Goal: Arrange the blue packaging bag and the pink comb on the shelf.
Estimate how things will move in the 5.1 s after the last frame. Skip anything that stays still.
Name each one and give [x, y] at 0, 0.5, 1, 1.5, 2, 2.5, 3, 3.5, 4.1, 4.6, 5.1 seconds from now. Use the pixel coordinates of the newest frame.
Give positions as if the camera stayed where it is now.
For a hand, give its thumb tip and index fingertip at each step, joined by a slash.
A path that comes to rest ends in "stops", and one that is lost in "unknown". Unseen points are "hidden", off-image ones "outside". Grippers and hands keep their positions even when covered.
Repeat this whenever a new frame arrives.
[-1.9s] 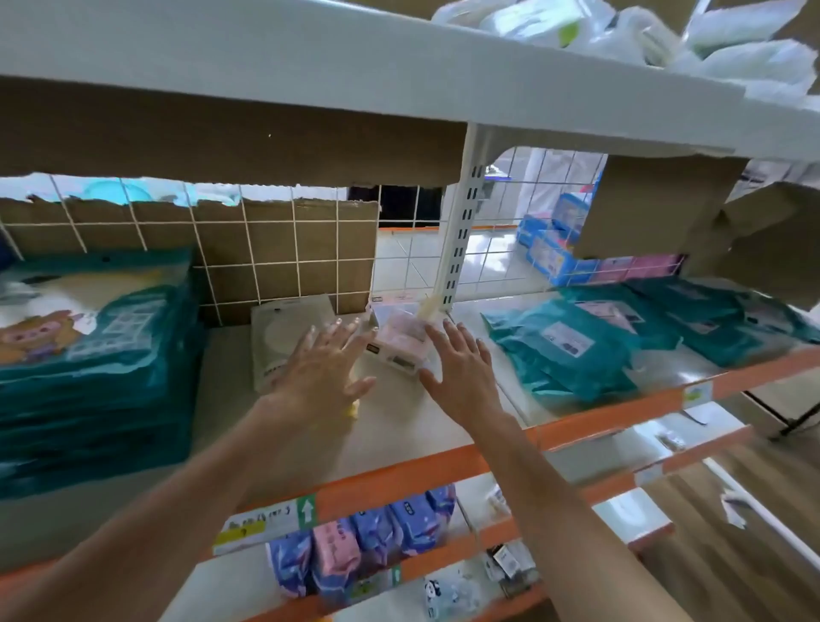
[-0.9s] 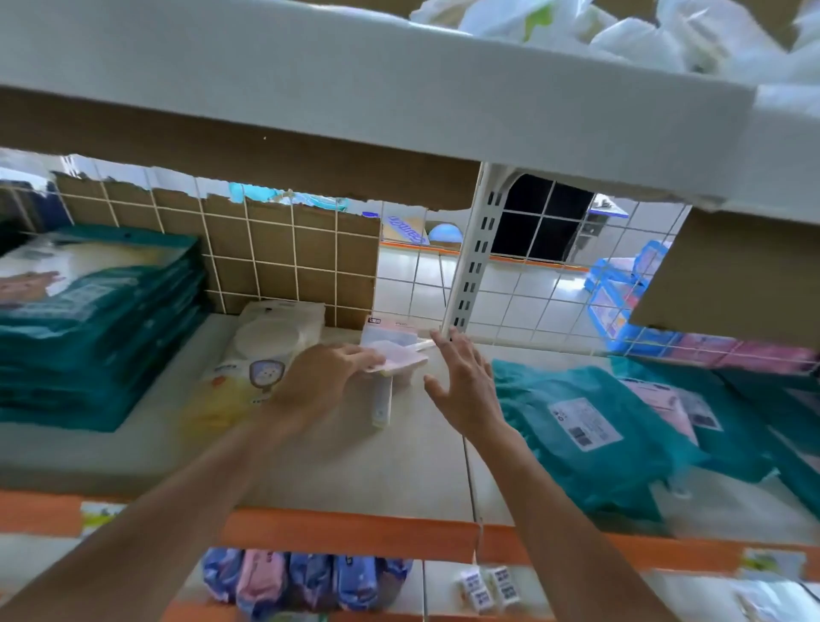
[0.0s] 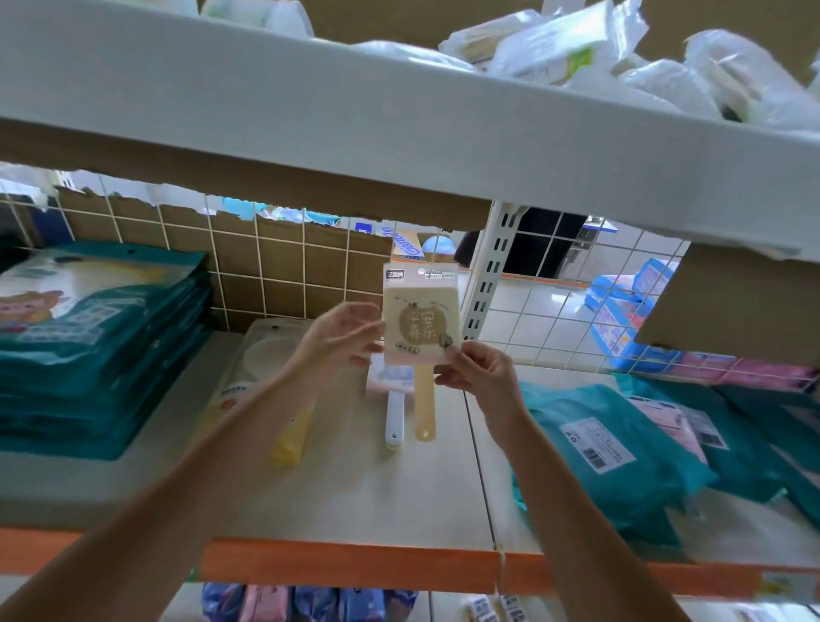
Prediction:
pink packaged comb with yellow handle: [422, 327] [385, 350] [396, 371] [396, 373] [400, 381] stops
left hand: [383, 327]/[382, 313] [361, 358]/[358, 345] [373, 366]/[361, 357] [379, 373]/[361, 351] [380, 377]/[365, 358] [374, 411]/[358, 373] [456, 438]/[456, 389] [654, 547]/[652, 481] [693, 552]/[680, 488] [597, 429]/[575, 389] [590, 438]/[557, 407]
right hand: [446, 351]/[439, 351] [441, 391]/[448, 371] [434, 421]/[449, 386] [435, 421]/[449, 386] [435, 422]/[450, 386] [434, 430]/[449, 386] [517, 460]/[537, 411] [752, 581]/[762, 513] [784, 587]/[781, 522] [701, 447]/[702, 434] [662, 428]/[695, 442]

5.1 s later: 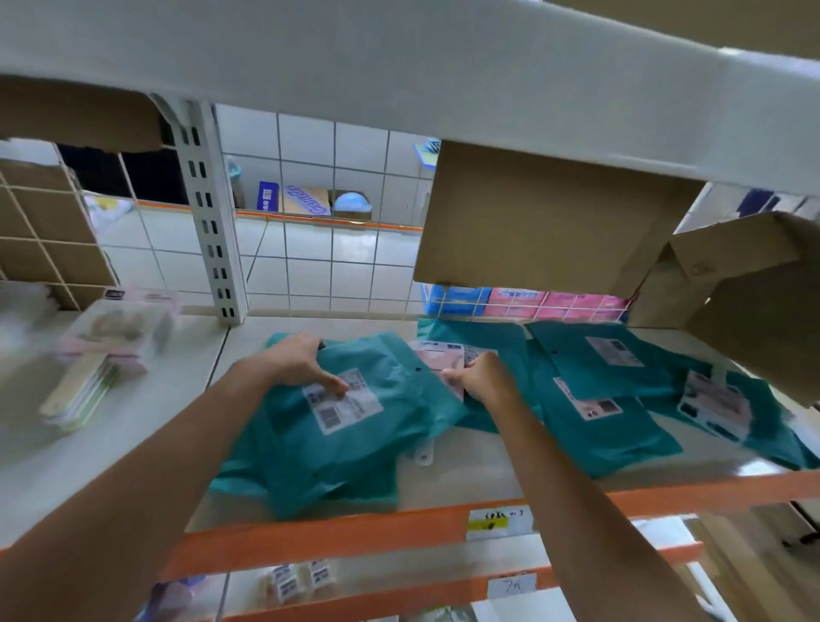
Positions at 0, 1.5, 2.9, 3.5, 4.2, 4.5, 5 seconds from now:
pink packaged comb with blue handle: [438, 368] [420, 520] [111, 331] [140, 336] [11, 340] stops
teal cartoon packaging bag: [348, 408] [70, 608] outside outside outside outside outside
left hand: [350, 390]/[330, 360] [90, 458]/[103, 400] outside outside outside outside outside
right hand: [443, 372]/[467, 383] [456, 483]/[454, 460] [116, 291]/[112, 294] [113, 296]/[125, 294] outside outside outside

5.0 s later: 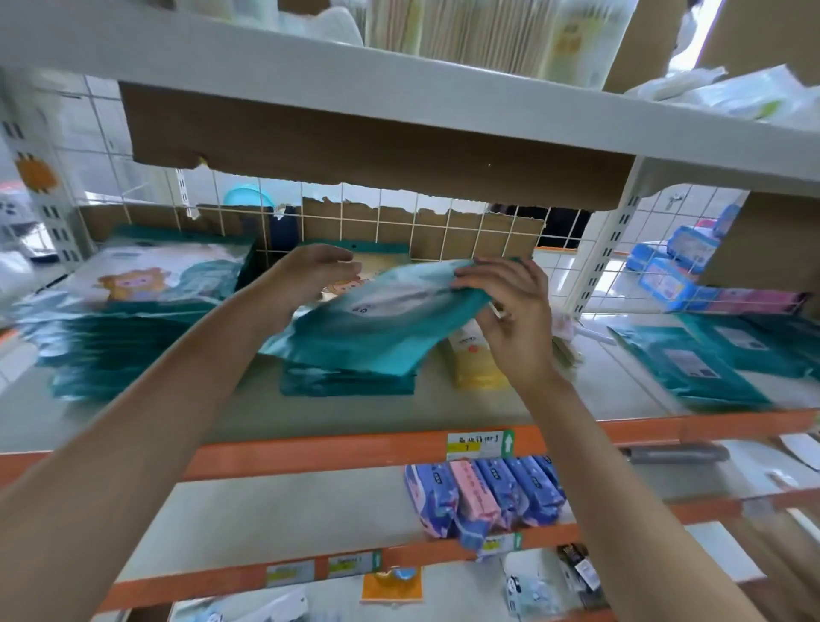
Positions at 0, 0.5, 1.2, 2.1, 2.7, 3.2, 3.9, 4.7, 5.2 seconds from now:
teal cartoon packaging bag: [382, 314] [401, 290] [407, 297] [387, 285] [367, 264] [358, 278] [351, 276] stops
left hand: [362, 264]/[360, 256] [402, 178]/[410, 201] [363, 269]/[363, 255] [266, 340]/[280, 333] [275, 419]/[272, 414] [275, 393]/[277, 411] [273, 392]/[278, 412] [273, 410]/[266, 395] [372, 438]/[355, 402]
right hand: [469, 285]/[453, 279] [453, 235]/[457, 231] [504, 258]/[540, 210] [440, 322]/[444, 302] [412, 278]/[412, 275] [397, 282]/[408, 294] [342, 306]/[364, 275] [418, 333]/[447, 281] [533, 409]/[544, 353]

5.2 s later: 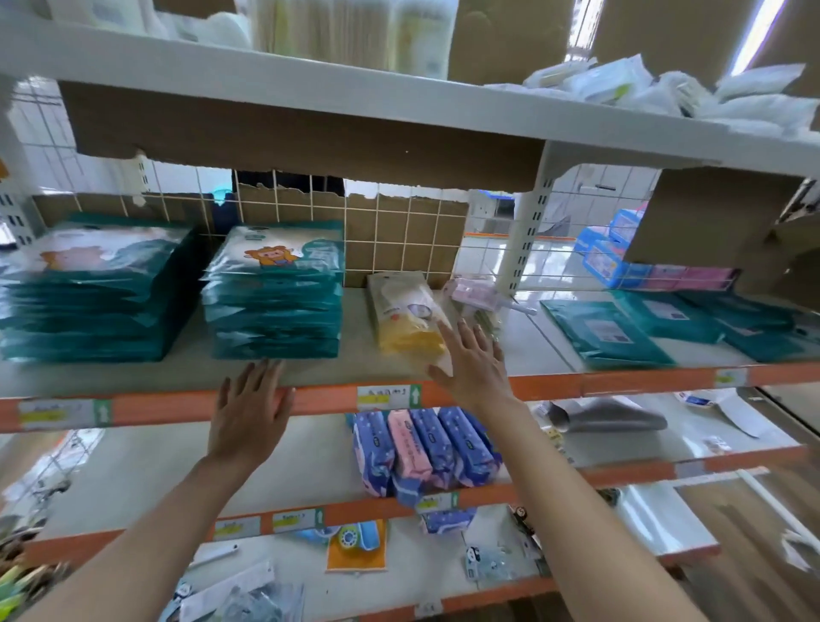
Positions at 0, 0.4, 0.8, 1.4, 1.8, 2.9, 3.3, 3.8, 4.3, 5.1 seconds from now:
left hand: [286, 390]/[275, 361] [402, 389]/[386, 354] [457, 344]/[438, 320] [475, 302]/[465, 277] [473, 301]/[461, 276] [469, 282]/[459, 277] [465, 290]/[453, 284] [465, 293]/[451, 288] [464, 290]/[452, 285] [500, 307]/[483, 284]
right hand: [428, 361]/[441, 313] [506, 399]/[516, 351] [533, 369]/[544, 330] [523, 316]/[532, 294] [514, 307]/[519, 304] [519, 323]/[525, 303] [511, 330]/[513, 313] [511, 330]/[515, 312] [510, 331]/[513, 314] [521, 331]/[524, 307]

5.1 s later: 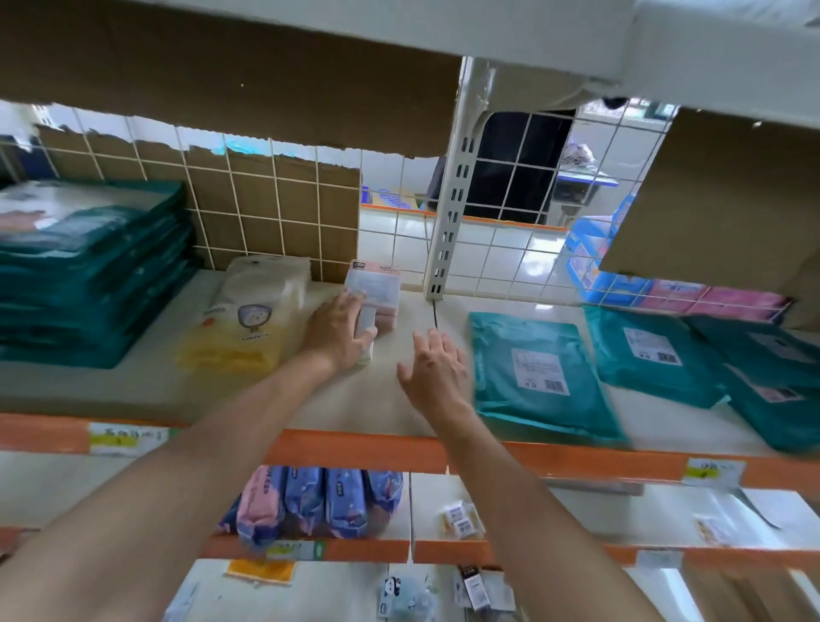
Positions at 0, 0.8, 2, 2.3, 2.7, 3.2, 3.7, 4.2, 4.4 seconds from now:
left hand: [373, 321]/[361, 285] [467, 417]/[461, 366] [768, 432]/[741, 383] [778, 376]/[754, 338] [798, 379]/[769, 336] [812, 388]/[790, 347] [793, 375]/[789, 345] [774, 365]/[780, 341] [763, 375]/[784, 342]
right hand: [401, 357]/[420, 322] [519, 439]/[545, 391] outside outside outside outside outside outside outside

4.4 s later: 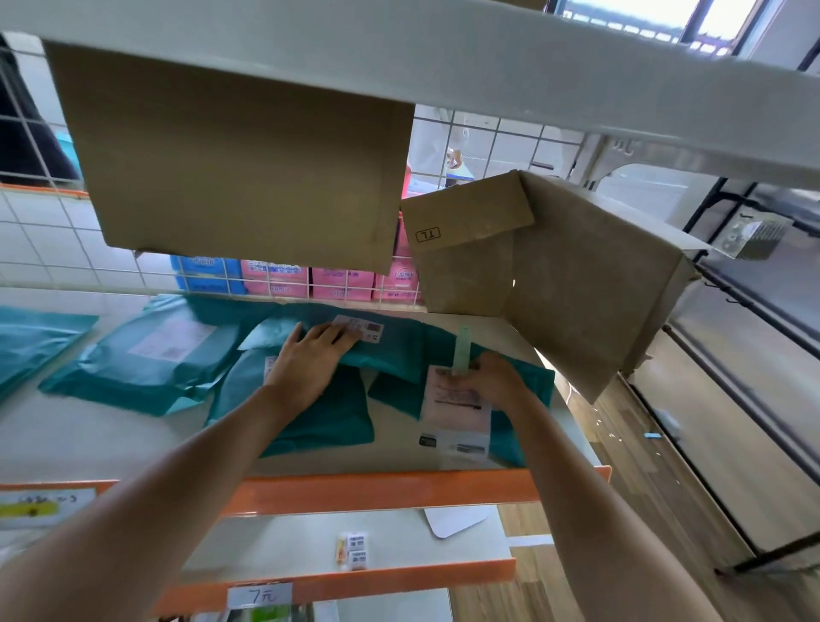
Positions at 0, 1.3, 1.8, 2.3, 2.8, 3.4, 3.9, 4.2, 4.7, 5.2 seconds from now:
pink packaged comb with green handle: [456, 409] [128, 427] outside outside outside outside outside outside stops
teal cartoon packaging bag: [340, 337] outside outside outside outside outside outside outside outside outside
left hand: [323, 368]/[352, 327] outside outside outside outside outside outside outside outside unknown
right hand: [435, 383]/[460, 383] [27, 416]/[17, 397] outside outside outside outside outside outside outside outside

